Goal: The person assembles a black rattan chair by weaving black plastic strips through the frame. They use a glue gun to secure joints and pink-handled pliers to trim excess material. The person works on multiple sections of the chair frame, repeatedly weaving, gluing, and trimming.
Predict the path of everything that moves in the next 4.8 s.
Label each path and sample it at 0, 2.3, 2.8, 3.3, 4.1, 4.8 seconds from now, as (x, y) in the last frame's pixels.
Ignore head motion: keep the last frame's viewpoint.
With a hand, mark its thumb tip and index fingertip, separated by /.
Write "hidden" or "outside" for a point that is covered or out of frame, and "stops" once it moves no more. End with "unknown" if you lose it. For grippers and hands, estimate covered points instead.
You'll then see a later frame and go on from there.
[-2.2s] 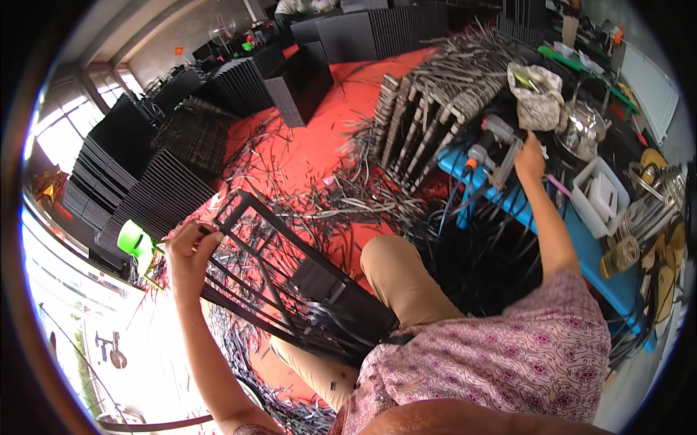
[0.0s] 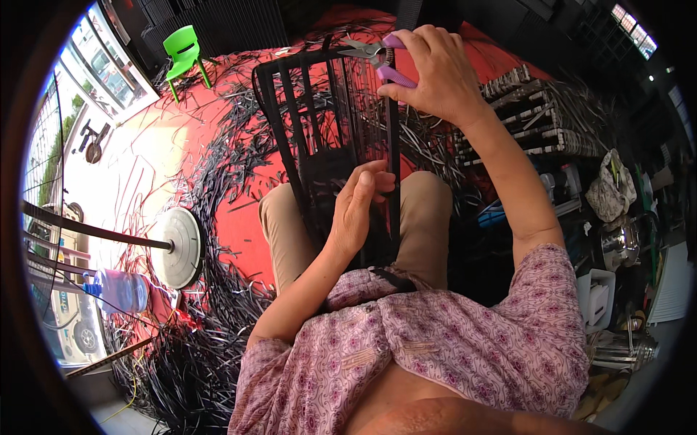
black rattan chair frame: (330, 147) hidden (334, 161) (340, 153) (341, 180) (352, 200)
pink-handled pliers: (383, 58) (581, 249) stops
black plastic strip: (392, 130) (345, 196) (367, 75) (320, 8) (315, 63) (313, 113)
right hand: (386, 89)/(396, 35) (338, 229)/(338, 209) (342, 54)/(325, 60) (310, 24)/(316, 26) (304, 42)/(326, 33) (313, 143)/(318, 145)

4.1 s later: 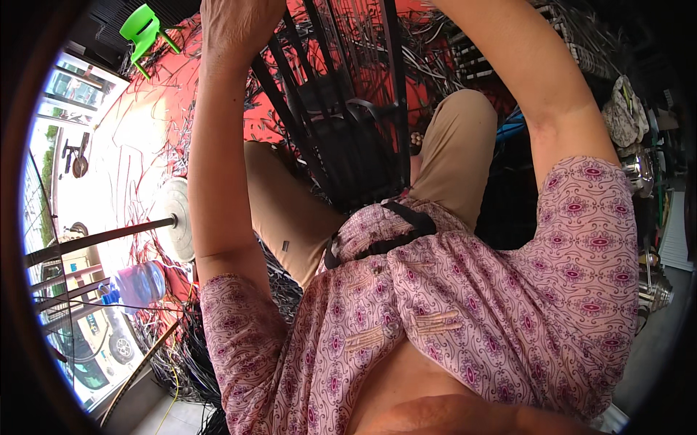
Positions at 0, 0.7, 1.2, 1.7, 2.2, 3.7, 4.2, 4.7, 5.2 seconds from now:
black rattan chair frame: (338, 92) (357, 110) (363, 143) (369, 137) (355, 124) (356, 134) (356, 131) (353, 130) (342, 134)
black plastic strip: outside (292, 21) (322, 87) (322, 77) (364, 129) (335, 105) (359, 87) (357, 136) (351, 91)
left hand: outside (309, 72)/(302, 58) (341, 135)/(331, 119) (355, 131)/(346, 103) (347, 132)/(341, 103) (355, 132)/(328, 86) (358, 131)/(348, 92) (359, 119)/(355, 96) (333, 79)/(345, 101)
right hand: outside (297, 56)/(304, 58) (324, 113)/(333, 116) (332, 100)/(337, 96) (364, 153)/(366, 136) (340, 111)/(345, 103) (367, 70)/(366, 68) (372, 153)/(364, 148) (349, 112)/(359, 103)

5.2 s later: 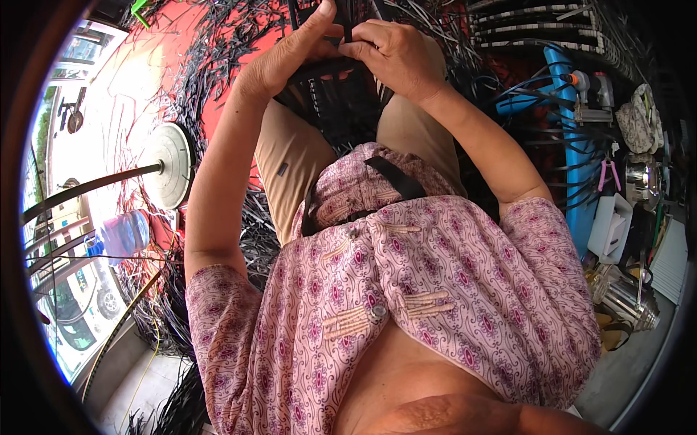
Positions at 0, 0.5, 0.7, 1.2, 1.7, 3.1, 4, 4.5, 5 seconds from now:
black rattan chair frame: (332, 76) (356, 80) (356, 79) (344, 74) (339, 77) (339, 45) (346, 1) (365, 24) (359, 4)
black plastic strip: (346, 30) (346, 43) (358, 43) (373, 68) (353, 72) (344, 69) outside outside outside
left hand: (326, 16)/(340, 43) (356, 70)/(350, 51) (358, 69)/(357, 48) (360, 60)/(362, 52) (365, 21)/(364, 55) (335, 60)/(336, 57) outside outside outside
right hand: (341, 51)/(354, 44) (338, 35)/(342, 31) (348, 16)/outside (380, 85)/(381, 74) (359, 88)/(355, 84) (376, 56)/(367, 46) outside (569, 43)/(593, 56) (576, 70)/(597, 92)

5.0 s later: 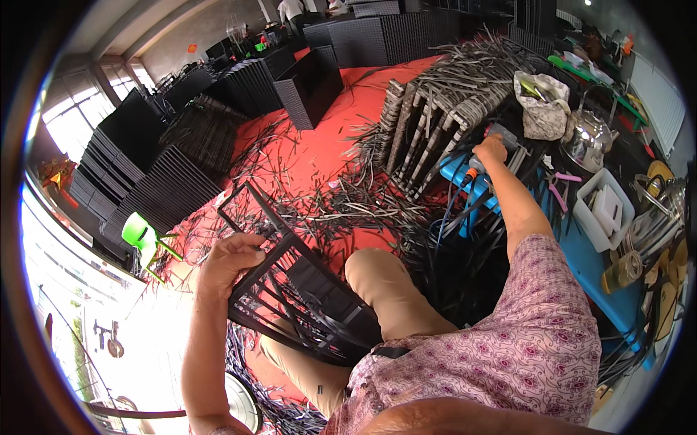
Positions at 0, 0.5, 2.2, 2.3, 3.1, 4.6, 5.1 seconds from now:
black rattan chair frame: (296, 285) (302, 285) (307, 296) (308, 296) (308, 297) (303, 289) (291, 291)
grey pneumatic staple gun: (498, 144) (534, 133) (316, 301) (316, 301) (335, 271) (503, 155) (503, 155)
pink-handled pliers: (556, 184) (556, 184) (556, 184) (556, 184) (556, 184) (556, 174) (558, 163)
black plastic strip: (272, 259) hidden (287, 284) (287, 284) (294, 280) hidden hidden
left hand: (260, 256)/(261, 242) (264, 249)/(260, 238) (265, 244)/(260, 235) (265, 244)/(260, 235) (264, 244)/(262, 235) (273, 282)/(269, 263) (346, 301)/(336, 287)
right hand: (474, 148)/(501, 140) (521, 139)/(528, 136) (338, 304)/(315, 280) (338, 304)/(315, 280) (353, 299)/(339, 264) (555, 177)/(556, 176) (575, 157)/(571, 161)

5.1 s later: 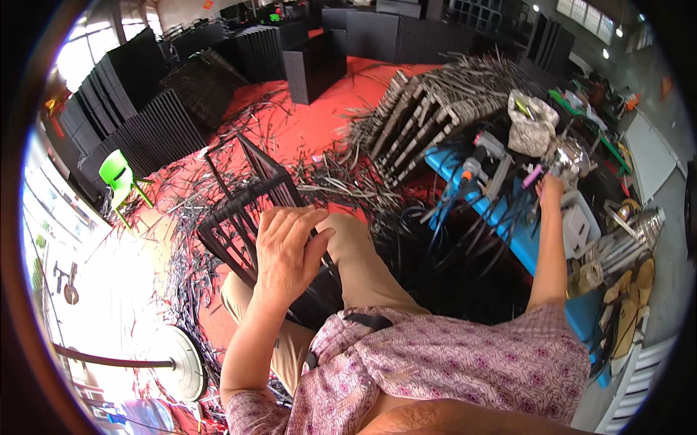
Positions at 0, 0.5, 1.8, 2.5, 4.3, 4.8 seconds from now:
pink-handled pliers: (538, 175) (531, 184) (361, 229) (291, 174) (537, 194) (537, 194)
black plastic strip: hidden hidden (328, 192) (310, 230) hidden (317, 273)
left hand: (332, 231)/(327, 212) (327, 250)/(327, 239) (335, 213)/(306, 190) (310, 271)/(324, 269) unknown
right hand: (554, 175)/(550, 178) (534, 183)/(533, 179) (341, 287)/(338, 213) (309, 190)/(295, 149) (511, 157)/(527, 150) (322, 300)/(324, 285)

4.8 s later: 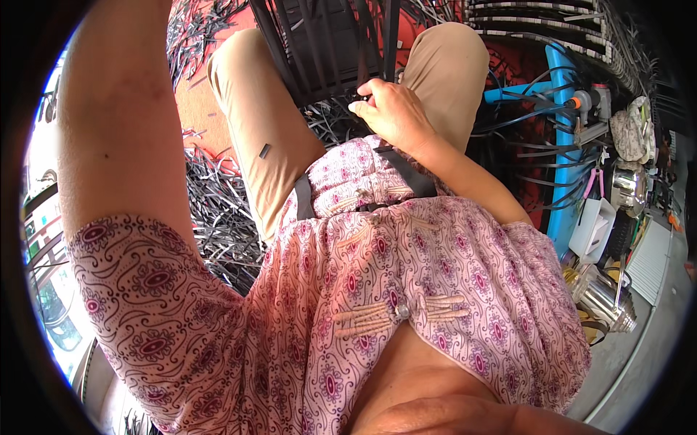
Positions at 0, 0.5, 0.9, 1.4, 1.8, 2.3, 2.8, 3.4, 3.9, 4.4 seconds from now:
black rattan chair frame: hidden (322, 12) outside (361, 6) (366, 7) (369, 6) (391, 18) (369, 2) (355, 7) (355, 5)
black plastic strip: (364, 71) (352, 35) outside outside outside outside hidden outside outside (405, 22)
right hand: (353, 108)/(363, 89) (349, 87)/(356, 86) outside outside outside outside outside outside outside outside

